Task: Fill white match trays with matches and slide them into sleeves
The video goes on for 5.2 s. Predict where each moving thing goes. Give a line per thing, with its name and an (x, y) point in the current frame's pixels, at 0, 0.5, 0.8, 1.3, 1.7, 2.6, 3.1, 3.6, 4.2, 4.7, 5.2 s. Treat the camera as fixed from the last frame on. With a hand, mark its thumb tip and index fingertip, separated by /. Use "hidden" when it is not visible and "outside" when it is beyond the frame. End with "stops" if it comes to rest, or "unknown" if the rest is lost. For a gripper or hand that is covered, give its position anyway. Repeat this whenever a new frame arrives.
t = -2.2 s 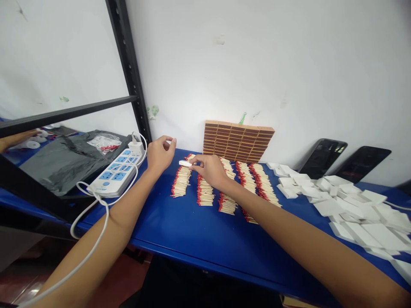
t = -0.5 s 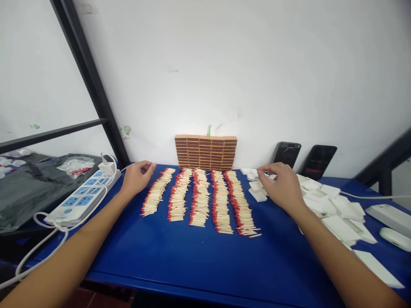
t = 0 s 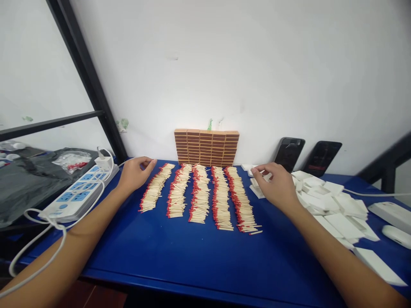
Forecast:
left hand: (157, 161)/(155, 165) (159, 164)/(157, 166) (157, 163)/(156, 165) (156, 162)/(154, 164) (156, 162)/(154, 164) (159, 163)/(157, 167) (160, 164)/(158, 166) (161, 165)/(159, 168) (161, 165)/(160, 168) (162, 166)/(161, 168) (163, 168)/(162, 170)
right hand: (253, 170)/(253, 173) (265, 168)/(264, 170) (267, 169)/(267, 170) (269, 168)/(268, 169) (270, 168)/(269, 170) (267, 170)/(266, 172) (262, 171)/(262, 173) (264, 174)/(262, 176) (259, 178)/(256, 179) (265, 178)/(257, 177) (264, 180)/(255, 178)

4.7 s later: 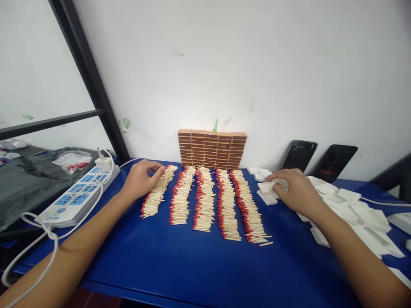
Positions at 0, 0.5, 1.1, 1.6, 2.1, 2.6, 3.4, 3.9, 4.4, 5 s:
white match tray with dark mark: (266, 187) (266, 187) (266, 187) (266, 187) (266, 189) (265, 178) (229, 188) (207, 174) (206, 188) (205, 184)
left hand: (165, 168)/(164, 170) (167, 169)/(165, 172) (167, 170)/(165, 172) (167, 169)/(165, 171) (167, 169)/(165, 170) (167, 169)/(166, 168) (193, 198)/(194, 173) (207, 185)/(210, 171) (205, 200)/(205, 181) (200, 192)/(202, 175)
right hand: (275, 183)/(266, 181) (274, 184)/(264, 182) (276, 189)/(268, 179) (276, 189)/(266, 179) (272, 193)/(266, 183) (266, 183)/(269, 177) (235, 197)/(234, 185) (212, 184)/(211, 171) (212, 198)/(210, 183) (238, 189)/(237, 191)

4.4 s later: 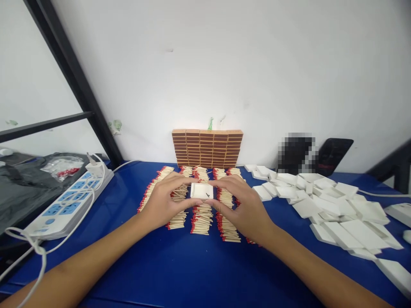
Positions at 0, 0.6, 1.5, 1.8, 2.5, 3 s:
white match tray with dark mark: (202, 191) (200, 186) (201, 187) (201, 188) (202, 190) (208, 198)
left hand: (201, 204)/(200, 183) (196, 195)/(198, 177) (198, 197)/(199, 178) (198, 198)/(199, 179) (199, 200)/(200, 181) (203, 207)/(205, 190)
right hand: (208, 201)/(205, 186) (235, 189)/(235, 191) (231, 192)/(233, 195) (231, 192)/(233, 195) (232, 193)/(234, 199) (220, 198)/(221, 203)

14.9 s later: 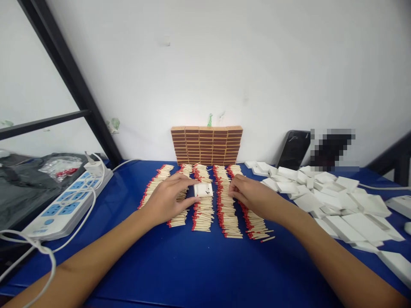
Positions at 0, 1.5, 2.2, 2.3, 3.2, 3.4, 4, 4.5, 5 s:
white match tray with dark mark: (204, 190) (209, 199) (208, 198) (208, 197) (204, 189) (205, 190) (206, 192) (207, 192) (209, 197)
red-tipped wooden match: hidden hidden hidden hidden hidden hidden (229, 194) (219, 188) (210, 197)
left hand: (199, 198)/(201, 182) (204, 207)/(208, 191) (205, 206)/(207, 189) (204, 206)/(206, 188) (201, 198)/(203, 183) (202, 199)/(203, 184) (202, 200)/(204, 184) (202, 201)/(203, 184) (204, 207)/(208, 188)
right hand: (233, 190)/(235, 197) (217, 198)/(218, 202) (216, 199)/(215, 201) (217, 199)/(215, 200) (233, 201)/(234, 204) (234, 201)/(236, 203) (231, 195)/(232, 199) (224, 190)/(225, 195) (218, 200)/(216, 204)

